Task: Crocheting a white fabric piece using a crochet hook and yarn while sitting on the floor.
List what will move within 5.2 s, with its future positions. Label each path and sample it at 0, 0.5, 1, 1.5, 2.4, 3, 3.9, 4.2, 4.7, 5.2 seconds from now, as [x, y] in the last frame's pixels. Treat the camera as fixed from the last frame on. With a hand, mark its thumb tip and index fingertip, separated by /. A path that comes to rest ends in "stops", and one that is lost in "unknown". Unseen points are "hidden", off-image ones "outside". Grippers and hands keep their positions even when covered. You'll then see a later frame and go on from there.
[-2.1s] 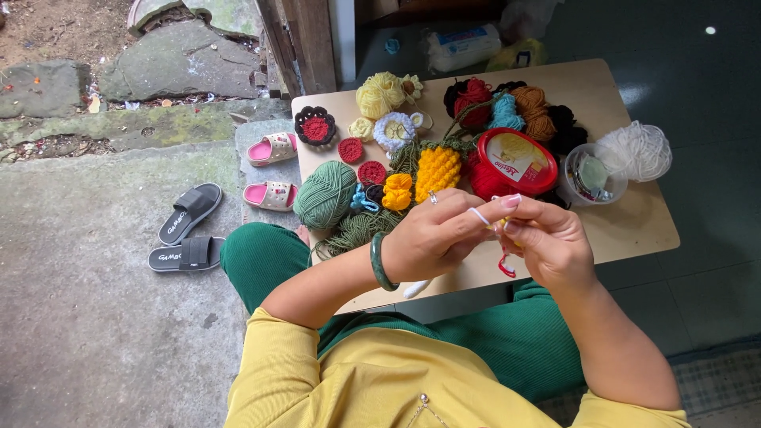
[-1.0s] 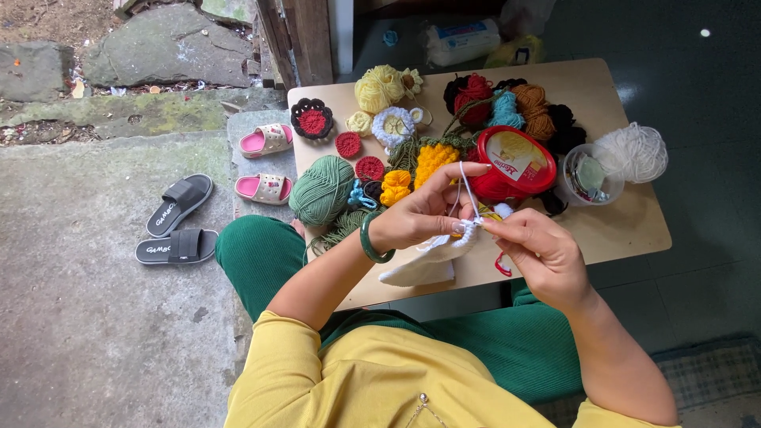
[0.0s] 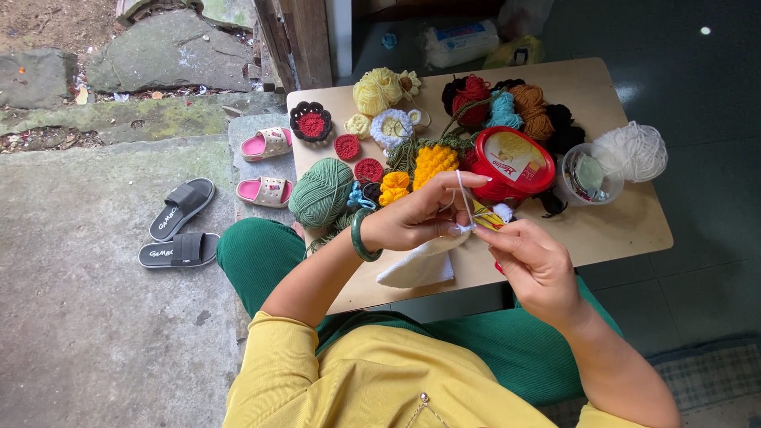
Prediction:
white crocheted fabric piece: [424, 259] [428, 260] [444, 264] [430, 259] [447, 269] [437, 252] [436, 255] [438, 257] [426, 260] [419, 267]
yellow crochet hook: [479, 231] [483, 231] [493, 232] [483, 221] [494, 233] [491, 231] [492, 233] [497, 241] [485, 237] [491, 230]
left hand: [460, 229]/[484, 176] [460, 226]/[483, 174] [475, 229]/[475, 151] [467, 228]/[476, 157] [475, 228]/[481, 160] [461, 226]/[480, 177] [458, 226]/[480, 180] [470, 236]/[489, 178] [462, 233]/[486, 185] [463, 234]/[487, 192]
right hand: [492, 247]/[475, 232] [490, 249]/[480, 225] [497, 240]/[494, 219] [503, 235]/[480, 223] [497, 243]/[496, 219] [500, 236]/[494, 228] [505, 242]/[497, 235] [501, 253]/[489, 231] [505, 249]/[484, 242] [508, 247]/[484, 239]

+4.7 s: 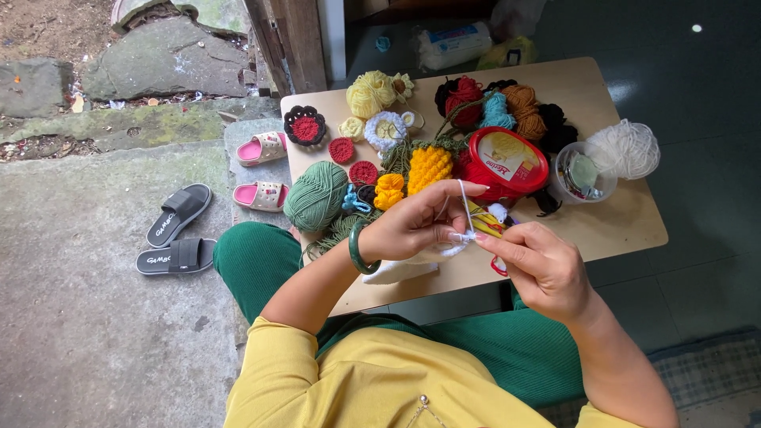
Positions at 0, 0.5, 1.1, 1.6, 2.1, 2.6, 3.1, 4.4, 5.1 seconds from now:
white crocheted fabric piece: [422, 260] [415, 268] [427, 269] [439, 268] [428, 256] [435, 268] [437, 256] [434, 263] [426, 262]
left hand: [457, 233]/[480, 185] [458, 234]/[481, 192] [463, 225]/[484, 201] [469, 233]/[474, 166] [465, 227]/[475, 168] [477, 231]/[481, 169] [461, 229]/[480, 180] [460, 232]/[481, 189] [463, 238]/[477, 189]
right hand: [500, 248]/[479, 242] [503, 247]/[480, 239] [492, 246]/[482, 222] [493, 239]/[482, 224] [496, 245]/[477, 226] [496, 239]/[492, 215] [494, 238]/[491, 225] [506, 249]/[500, 241] [504, 248]/[485, 239]

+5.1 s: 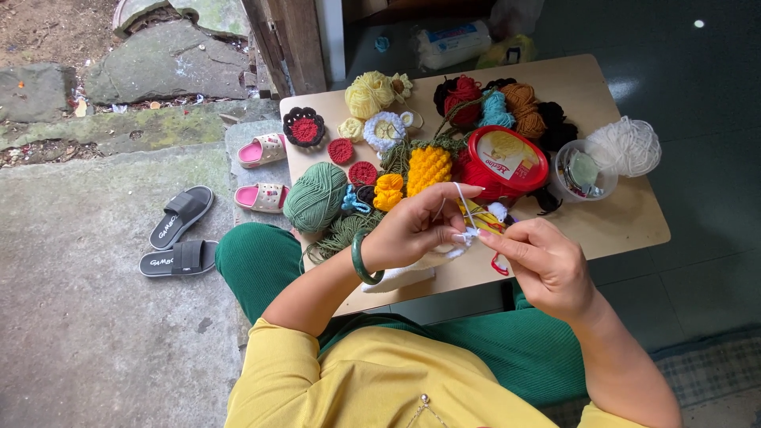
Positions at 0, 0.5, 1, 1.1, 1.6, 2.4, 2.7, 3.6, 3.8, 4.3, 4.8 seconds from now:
white crocheted fabric piece: [426, 262] [419, 274] [411, 285] [411, 284] [409, 285] [439, 271] [435, 271] [446, 271] [441, 269] [420, 271] [425, 272]
yellow crochet hook: [484, 235] [493, 232] [483, 230] [483, 229] [483, 229] [484, 226] [479, 223] [505, 233] [500, 233] [484, 235] [484, 233]
left hand: [462, 238]/[475, 188] [460, 235]/[477, 198] [462, 231]/[486, 211] [464, 234]/[488, 210] [462, 230]/[488, 205] [474, 240]/[473, 171] [464, 237]/[469, 171] [466, 231]/[480, 177] [460, 234]/[479, 182] [446, 239]/[480, 199] [446, 239]/[479, 197]
right hand: [503, 246]/[484, 238] [507, 247]/[483, 241] [498, 244]/[478, 234] [497, 245]/[478, 234] [496, 245]/[474, 233] [489, 241]/[481, 227] [496, 238]/[476, 225] [490, 233]/[488, 211] [490, 232]/[491, 218] [494, 242]/[487, 237] [494, 243]/[488, 237]

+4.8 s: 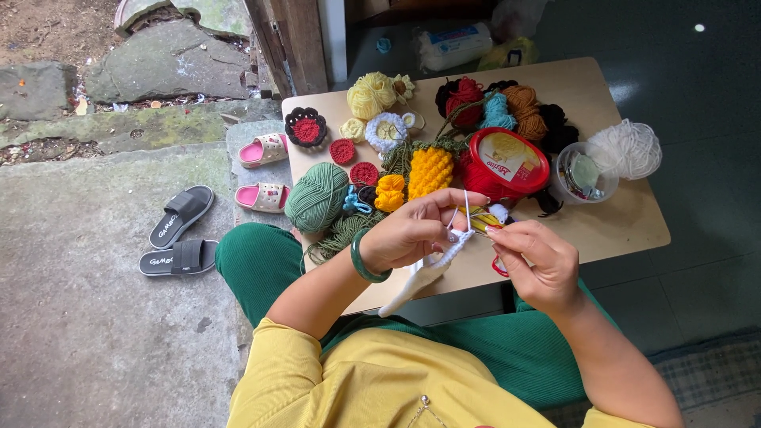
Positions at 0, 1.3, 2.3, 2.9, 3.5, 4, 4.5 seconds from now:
white crocheted fabric piece: [426, 271] [425, 271] [411, 289] [438, 284] [441, 277] [437, 277] [452, 272]
yellow crochet hook: [485, 233] [492, 234] [498, 233] [490, 236] [487, 223] [493, 237] [512, 235]
left hand: [447, 239]/[480, 197] [456, 243]/[483, 198] [463, 233]/[486, 200] [472, 229]/[490, 205] [473, 240]/[478, 179] [477, 242]/[487, 184] [476, 231]/[485, 178]
right hand: [495, 242]/[489, 237] [503, 245]/[497, 235] [504, 247]/[481, 235] [494, 243]/[483, 223] [501, 235]/[484, 224] [500, 249]/[488, 228] [500, 235]/[502, 217]

